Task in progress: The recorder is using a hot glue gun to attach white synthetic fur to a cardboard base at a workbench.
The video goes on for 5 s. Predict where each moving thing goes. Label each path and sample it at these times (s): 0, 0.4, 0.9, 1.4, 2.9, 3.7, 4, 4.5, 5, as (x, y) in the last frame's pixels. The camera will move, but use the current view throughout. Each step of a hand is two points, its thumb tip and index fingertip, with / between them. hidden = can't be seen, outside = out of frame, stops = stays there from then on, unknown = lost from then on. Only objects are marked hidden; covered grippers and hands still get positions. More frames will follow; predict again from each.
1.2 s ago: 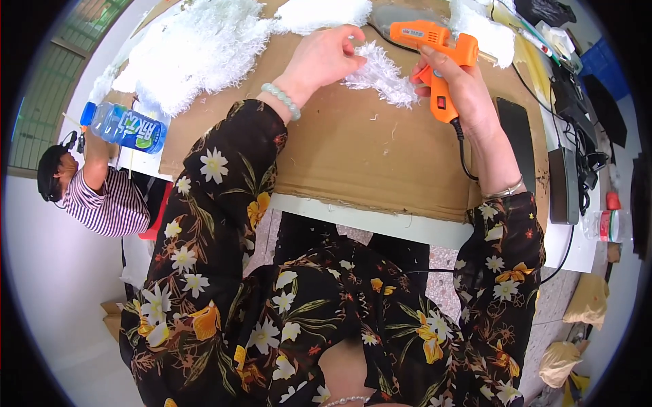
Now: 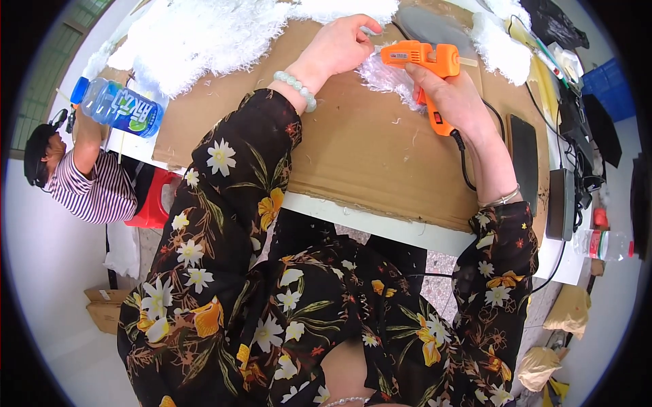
orange hot glue gun: (430, 69) (426, 70) (467, 64) (508, 71) (470, 41) (500, 45) (546, 65) (480, 80) (475, 86)
small white synthetic fur piece: (387, 77) (387, 77) (387, 77) (387, 77) outside (436, 17) outside (415, 22) (422, 33)
left hand: (369, 47)/(375, 32) (366, 48)/(373, 33) (357, 50)/(373, 40) (372, 31)/(383, 23) (357, 4)/outside (441, 59)/(438, 49) (395, 29)/(397, 28) (387, 48)/(399, 35) (391, 53)/(404, 49)
right hand: (409, 67)/(411, 74) (405, 69)/(409, 80) (463, 49)/(452, 62) (516, 63)/(498, 61) (449, 42)/(452, 40) (460, 44)/(473, 37) (520, 49)/(516, 43) (468, 95)/(459, 92) (460, 96)/(456, 92)

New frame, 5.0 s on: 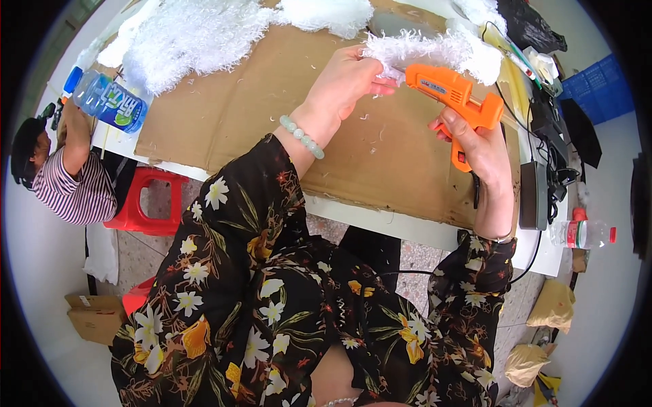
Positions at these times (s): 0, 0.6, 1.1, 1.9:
orange hot glue gun: (458, 102) (458, 105) (512, 100) (520, 103)
small white synthetic fur piece: (413, 49) (418, 52) (413, 57) (443, 96)
left hand: (380, 65)/(393, 62) (386, 65)/(394, 65) (386, 65)/(391, 66) (411, 89)/(421, 96)
right hand: (443, 111)/(440, 106) (439, 115)/(439, 110) (498, 100)/(487, 96) (487, 95)/(492, 89)

